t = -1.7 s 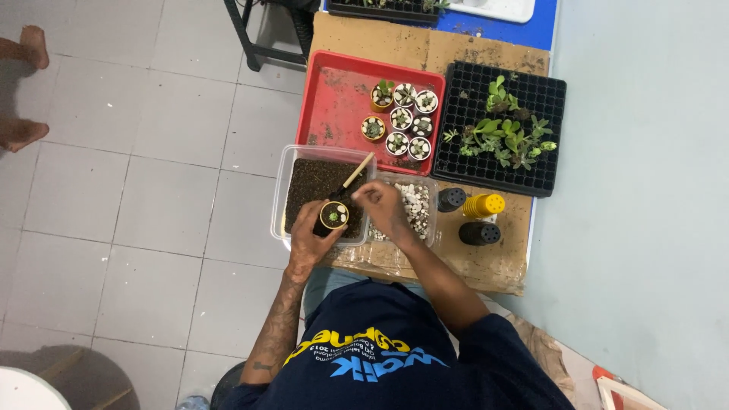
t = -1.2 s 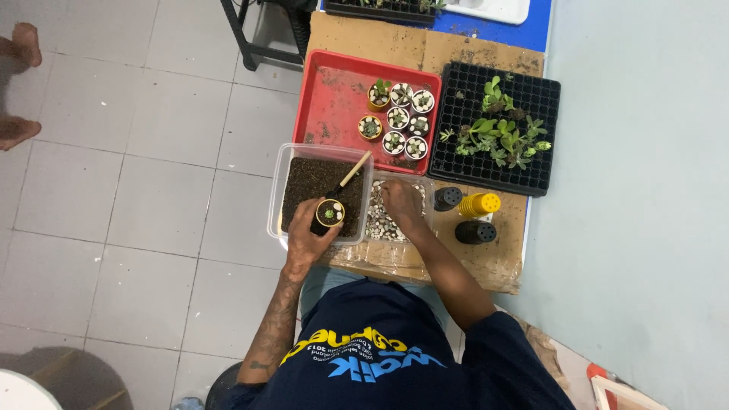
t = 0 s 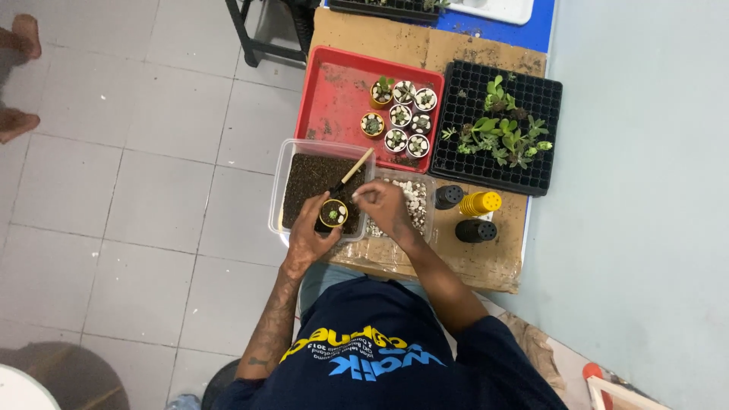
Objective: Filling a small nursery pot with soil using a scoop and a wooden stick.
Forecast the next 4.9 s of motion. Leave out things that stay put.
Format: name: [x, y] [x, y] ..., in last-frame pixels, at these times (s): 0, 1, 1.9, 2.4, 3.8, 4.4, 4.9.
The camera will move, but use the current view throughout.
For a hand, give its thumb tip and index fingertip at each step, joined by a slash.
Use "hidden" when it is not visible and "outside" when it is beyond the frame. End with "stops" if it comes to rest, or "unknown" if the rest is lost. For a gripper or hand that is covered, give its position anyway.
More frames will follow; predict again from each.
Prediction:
right hand: [354, 201]/[354, 196] [393, 191]/[387, 189] [376, 189]/[377, 192] [386, 183]/[386, 180] [399, 190]/[392, 190] [373, 204]/[376, 204] [384, 197]/[379, 196]

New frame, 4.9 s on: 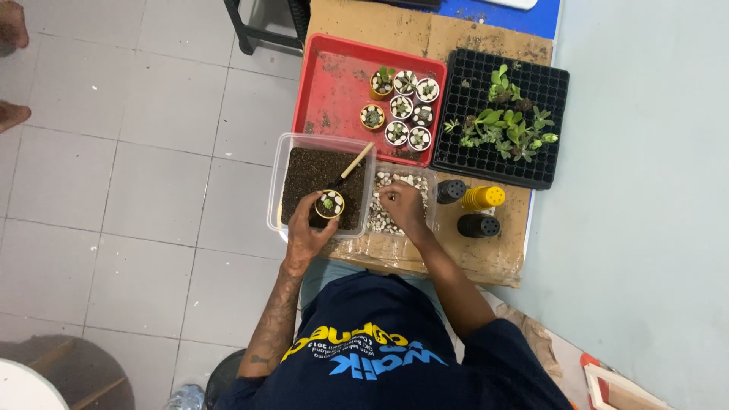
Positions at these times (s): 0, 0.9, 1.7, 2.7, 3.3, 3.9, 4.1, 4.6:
left hand: [337, 218]/[320, 192] [331, 209]/[307, 187] stops
right hand: [383, 193]/[379, 191] [365, 192]/[364, 191] [353, 211]/[357, 215] [343, 204]/[340, 203] [331, 204]/[331, 204] [367, 187]/[367, 187] [393, 198]/[393, 197] [377, 205]/[377, 199]

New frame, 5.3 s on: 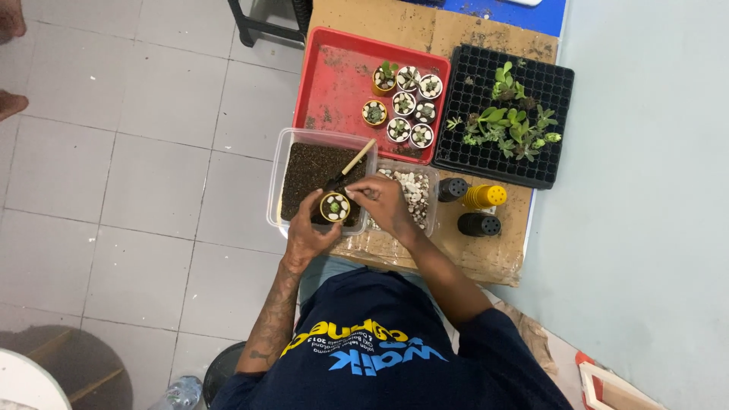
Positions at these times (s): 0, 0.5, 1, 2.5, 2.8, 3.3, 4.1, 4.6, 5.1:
right hand: [351, 194]/[347, 188] [331, 200]/[322, 203] [330, 197]/[323, 201] [369, 173]/[368, 169] [393, 194]/[389, 190] [380, 202]/[380, 197] [330, 212]/[330, 213] [327, 219]/[329, 218] [355, 217]/[353, 206]

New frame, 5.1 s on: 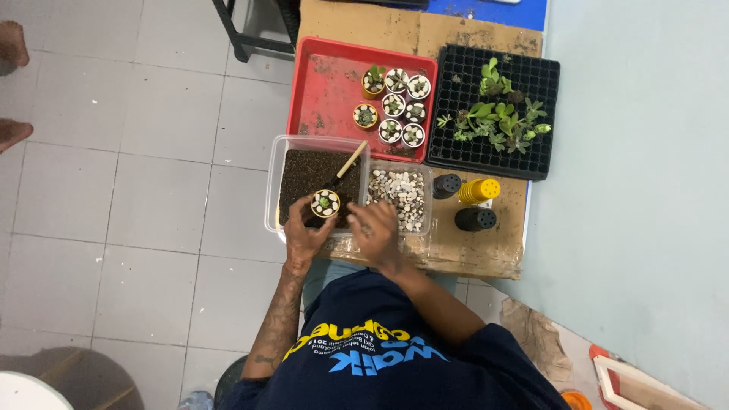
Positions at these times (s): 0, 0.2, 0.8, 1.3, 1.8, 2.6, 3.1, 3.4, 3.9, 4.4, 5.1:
small yellow pot with succulent: [325, 204] [325, 205] [319, 177] [336, 100] [354, 83] [345, 88] stops
left hand: [333, 218]/[309, 197] [334, 217]/[302, 196] [330, 192]/[304, 155] [340, 115]/[338, 89] [355, 100]/[353, 72] [209, 180]/[183, 175] [288, 313]/[281, 331] [284, 286]/[281, 295] [285, 287]/[279, 295] [290, 288]/[287, 294] [290, 294]/[287, 300]
right hand: [350, 219]/[348, 208] [384, 217]/[382, 208] [399, 226]/[395, 216] [435, 223]/[434, 212] [448, 216]/[449, 206] [469, 194]/[484, 177] [462, 195]/[476, 175] [468, 204]/[482, 181] [473, 198]/[477, 185] [464, 209]/[476, 180] [467, 208]/[476, 183]

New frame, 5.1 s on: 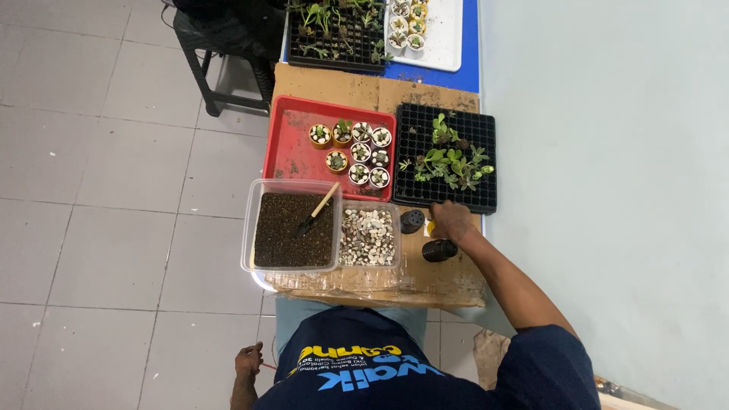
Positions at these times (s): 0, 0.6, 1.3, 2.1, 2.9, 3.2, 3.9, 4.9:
small yellow nursery pot: hidden [442, 220] [319, 253] [260, 233] [272, 227] stops
small black scoop with wooden handle: [318, 210] [318, 210] [318, 210] [312, 200] [335, 215] [330, 209] [342, 223] [341, 218]
left hand: [262, 338]/[258, 346] [258, 338]/[256, 338] [322, 281]/[303, 239] [275, 239]/[246, 223] [281, 237]/[257, 215] [281, 238]/[266, 216] stops
right hand: [431, 236]/[437, 214] [438, 227]/[442, 211] [313, 266]/[332, 260] [325, 205]/[326, 203] [353, 219]/[349, 213] [349, 215]/[344, 211] [360, 223]/[356, 219] [361, 219]/[356, 214]

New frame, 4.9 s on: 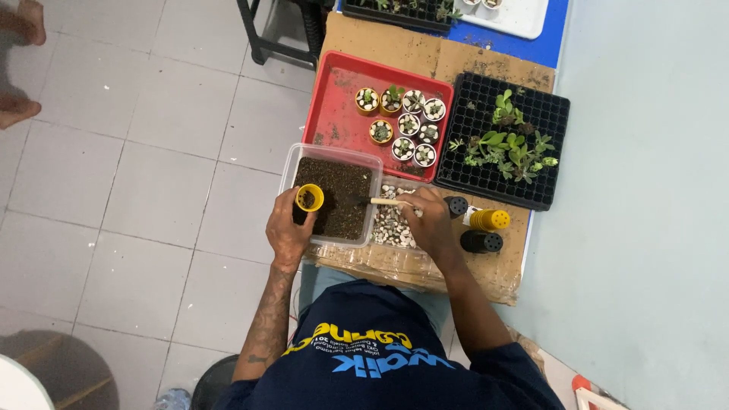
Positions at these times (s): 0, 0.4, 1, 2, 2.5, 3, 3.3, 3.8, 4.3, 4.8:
small black scoop with wooden handle: [378, 200] [368, 194] [376, 203] [371, 201] [350, 219] [368, 202] [367, 193] [369, 211] [374, 199] [380, 207]
right hand: [399, 206]/[395, 200] [384, 207]/[381, 203] [398, 208]/[394, 204] [392, 210]/[386, 206] [365, 221]/[362, 220] [387, 214]/[382, 208] [385, 212]/[381, 205] [387, 213]/[382, 211] [386, 213]/[383, 209] [401, 209]/[394, 209]

